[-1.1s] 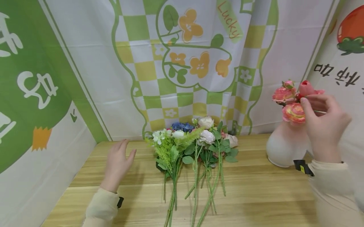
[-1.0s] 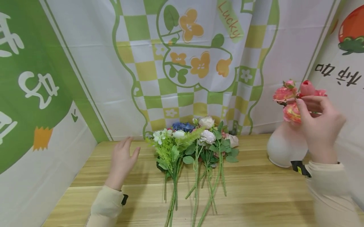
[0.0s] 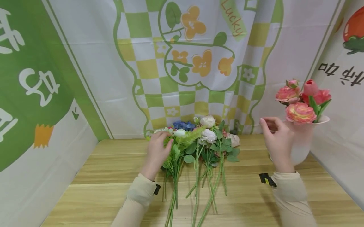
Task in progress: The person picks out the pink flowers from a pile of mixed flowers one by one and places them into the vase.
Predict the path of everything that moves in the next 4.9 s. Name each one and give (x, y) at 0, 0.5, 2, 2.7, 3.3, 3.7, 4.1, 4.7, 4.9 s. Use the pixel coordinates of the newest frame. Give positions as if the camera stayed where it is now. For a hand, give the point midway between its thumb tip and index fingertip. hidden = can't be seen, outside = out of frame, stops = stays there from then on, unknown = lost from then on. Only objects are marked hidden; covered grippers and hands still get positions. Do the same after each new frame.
green fern bouquet with white flowers: (175, 150) (171, 148) (148, 150) (139, 155) stops
hot pink rose: hidden hidden (164, 131) (164, 131) (164, 129) (165, 129) (165, 128) (165, 120) (168, 116)
left hand: (168, 136) (185, 150) (154, 143) (160, 137) (160, 133) (159, 134) (160, 134) (162, 127) (164, 124)
right hand: (255, 119) (254, 120) (251, 119) (243, 120) (241, 121) (234, 123) (229, 125) stops

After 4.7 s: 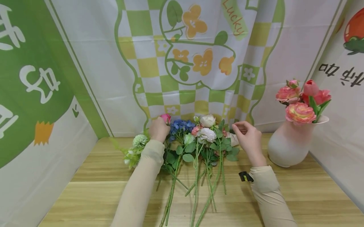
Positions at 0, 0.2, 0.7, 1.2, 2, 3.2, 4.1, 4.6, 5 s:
hot pink rose: (166, 119) (168, 114) (173, 103) (170, 95) (161, 85) (176, 101) (180, 107) stops
left hand: (162, 126) (164, 123) (165, 118) (168, 108) (166, 98) (183, 112) (186, 119) stops
right hand: (227, 124) (226, 124) (222, 124) (217, 123) (212, 120) (199, 121) (194, 126) stops

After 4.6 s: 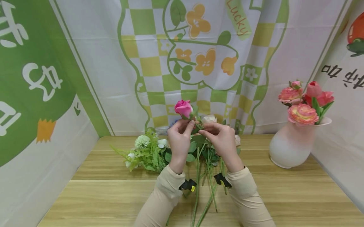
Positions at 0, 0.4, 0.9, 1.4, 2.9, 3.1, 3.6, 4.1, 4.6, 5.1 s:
hot pink rose: (184, 108) (184, 109) (193, 104) (217, 96) (282, 72) (288, 69) (321, 46) (343, 26) (344, 24) (345, 33)
left hand: (189, 121) (190, 120) (186, 122) (176, 127) (148, 141) (145, 141) (138, 144) (128, 144) (122, 143) (117, 144)
right hand: (196, 128) (196, 128) (202, 126) (222, 120) (275, 103) (281, 100) (306, 84) (318, 71) (317, 68) (317, 74)

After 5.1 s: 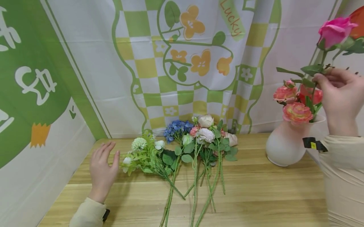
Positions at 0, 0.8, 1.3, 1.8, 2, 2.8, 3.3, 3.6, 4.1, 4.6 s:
hot pink rose: (336, 33) (338, 42) (338, 50) (337, 56) (334, 59) (346, 61) (349, 64) (353, 68) (356, 76) (352, 83)
left hand: (114, 146) (114, 147) (113, 147) (107, 148) (105, 148) (98, 150) stops
right hand: (310, 73) (311, 80) (312, 86) (311, 90) (310, 92) (315, 93) (317, 95) (318, 98) (318, 103) (317, 109)

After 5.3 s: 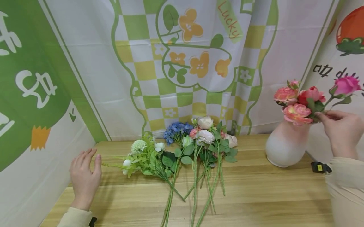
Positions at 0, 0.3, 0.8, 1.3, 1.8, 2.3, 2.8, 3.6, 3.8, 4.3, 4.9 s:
hot pink rose: (347, 86) (348, 89) (349, 90) stops
left hand: (95, 152) (95, 152) (97, 151) (101, 149) (111, 144) (127, 136) (142, 131) (163, 130) (167, 131) (180, 135) (189, 140)
right hand: (313, 113) (312, 115) (314, 117) (319, 116) (335, 115) (318, 112) (288, 115) (261, 120) (256, 121) (243, 123) (232, 126)

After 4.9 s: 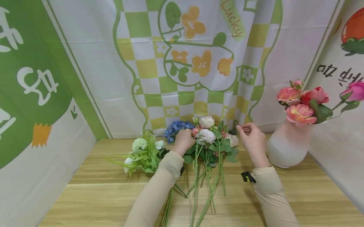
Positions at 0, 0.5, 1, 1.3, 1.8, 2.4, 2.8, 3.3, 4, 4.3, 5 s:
coral pink peony stem: (196, 132) (200, 131) (198, 131) (197, 131) (197, 132) (196, 128) (197, 124) (195, 116) (196, 116) (191, 117) (190, 111)
left hand: (190, 139) (197, 138) (196, 138) (196, 138) (193, 138) (193, 138) (191, 133) (186, 125) stops

